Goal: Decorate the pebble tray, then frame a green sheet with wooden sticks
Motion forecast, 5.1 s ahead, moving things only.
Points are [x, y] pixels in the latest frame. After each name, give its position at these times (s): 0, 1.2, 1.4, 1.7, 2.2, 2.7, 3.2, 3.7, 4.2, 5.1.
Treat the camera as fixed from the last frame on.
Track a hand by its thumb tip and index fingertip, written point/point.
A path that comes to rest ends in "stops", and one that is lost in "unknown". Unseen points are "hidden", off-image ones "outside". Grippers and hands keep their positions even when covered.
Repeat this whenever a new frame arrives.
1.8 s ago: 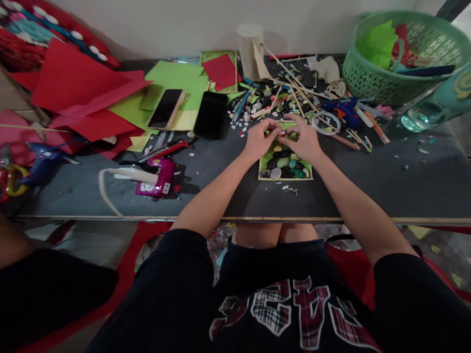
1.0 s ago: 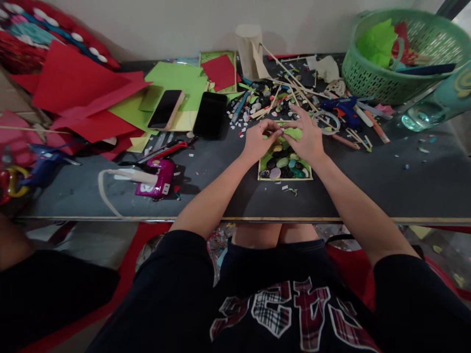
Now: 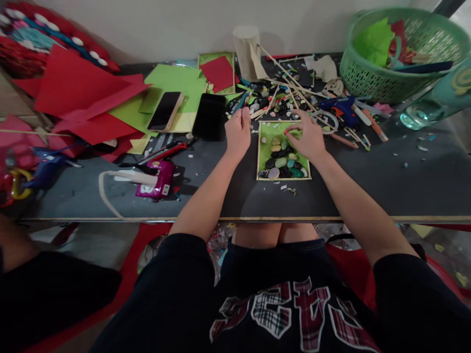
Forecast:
white tape roll: [324, 121] [353, 84] [360, 91] [373, 106] [370, 113] stops
left hand: [250, 109]/[250, 124] [237, 121]/[238, 119] [240, 123]/[240, 123] [245, 122]/[242, 126] [270, 134]/[272, 130] [262, 131]/[266, 130] [278, 141]/[280, 134] [280, 135]/[284, 130] [277, 136]/[282, 136] [277, 138]/[283, 138]
right hand: [284, 133]/[288, 111] [323, 109]/[326, 87] unknown

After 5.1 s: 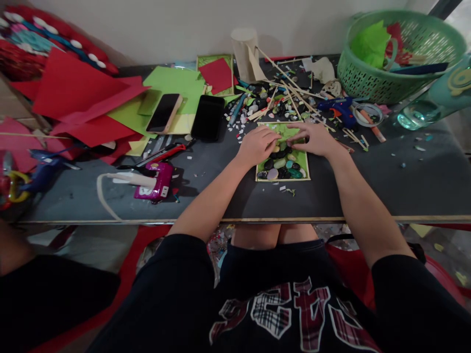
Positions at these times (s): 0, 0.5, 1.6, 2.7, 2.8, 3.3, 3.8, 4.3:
left hand: [276, 139]/[281, 139] [276, 140]/[280, 140] [276, 141]/[280, 140] [282, 141]/[286, 134] [284, 143]/[288, 135] [279, 130]/[279, 127] [281, 134]/[279, 131] [282, 135]/[279, 134]
right hand: [291, 148]/[284, 127] [293, 148]/[282, 119] [290, 146]/[286, 115] [288, 144]/[288, 110] [284, 146]/[284, 111] [290, 125]/[285, 123] [282, 133]/[282, 134] [282, 133]/[281, 135]

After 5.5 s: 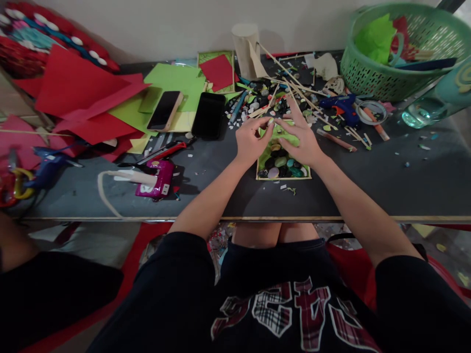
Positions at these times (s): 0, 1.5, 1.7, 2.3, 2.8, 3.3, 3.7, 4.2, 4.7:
small white pebble: [272, 121] [282, 130] [284, 126] [280, 132] hidden hidden hidden [279, 128] [281, 131]
left hand: [274, 124]/[272, 122] [280, 130]/[281, 126] [279, 128]/[274, 117] [281, 132]/[275, 140] [280, 132]/[273, 141] [279, 134]/[276, 138] [279, 134]/[277, 140] [282, 133]/[279, 130] [281, 133]/[277, 135]
right hand: [278, 140]/[273, 110] [280, 130]/[274, 126] [281, 129]/[278, 124] [279, 134]/[277, 133] [280, 136]/[276, 132] [280, 135]/[276, 132] [280, 137]/[275, 133] [279, 133]/[274, 129] [278, 133]/[275, 129]

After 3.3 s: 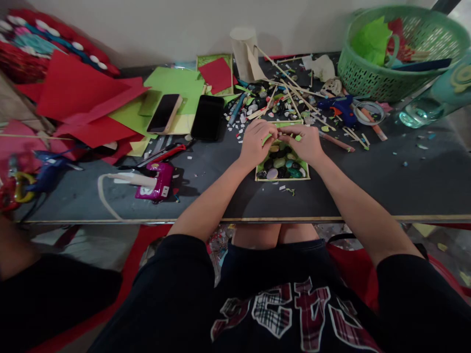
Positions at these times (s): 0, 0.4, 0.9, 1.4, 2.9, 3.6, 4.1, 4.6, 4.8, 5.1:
left hand: [277, 135]/[275, 140] [277, 136]/[275, 141] [280, 135]/[277, 131] [279, 135]/[275, 136] [280, 136]/[280, 134] [287, 142]/[281, 135] [280, 133]/[278, 134] [278, 135]/[276, 137] [281, 138]/[277, 136] [282, 139]/[279, 132]

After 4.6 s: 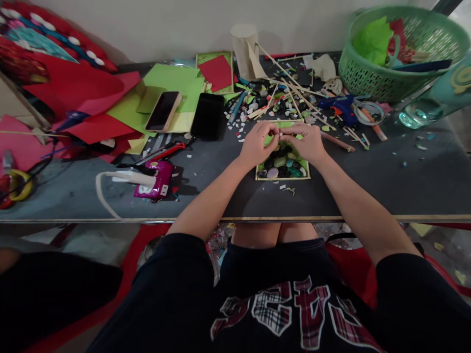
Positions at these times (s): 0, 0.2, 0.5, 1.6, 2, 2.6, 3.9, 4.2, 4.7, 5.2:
left hand: [278, 135]/[277, 136] [281, 137]/[278, 135] [282, 138]/[279, 132] [281, 136]/[280, 132] [281, 138]/[278, 136] [281, 139]/[278, 136] [278, 133]/[277, 133] [269, 127]/[271, 127] [273, 129]/[273, 130] [263, 122]/[261, 112]
right hand: [278, 137]/[275, 133] [280, 133]/[276, 128] [280, 134]/[275, 129] [280, 133]/[277, 130] [280, 135]/[276, 132] [280, 135]/[276, 133] [282, 132]/[280, 130] [280, 132]/[278, 129] [278, 135]/[277, 129] [289, 121]/[284, 130]

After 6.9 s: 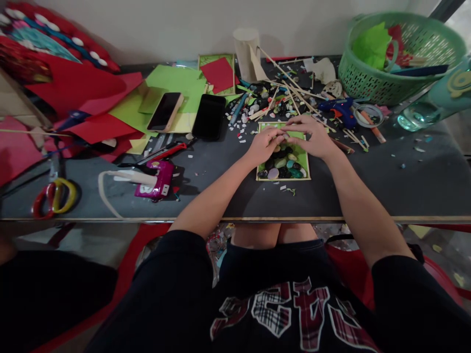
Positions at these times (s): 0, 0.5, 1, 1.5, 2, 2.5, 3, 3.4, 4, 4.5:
left hand: [284, 136]/[284, 141] [285, 134]/[288, 134] [275, 131]/[279, 131] [275, 134]/[279, 134] [271, 126]/[274, 128] [272, 126]/[274, 129] [274, 126]/[275, 129] [273, 126]/[275, 128] [271, 128]/[276, 127] [275, 137]/[288, 131]
right hand: [284, 139]/[280, 132] [285, 136]/[285, 138] [288, 144]/[288, 147] [292, 145]/[289, 148] [291, 133]/[288, 122] [291, 126]/[290, 113] [291, 124]/[290, 112] [287, 129]/[288, 117] [300, 119]/[293, 134] [288, 136]/[292, 146]

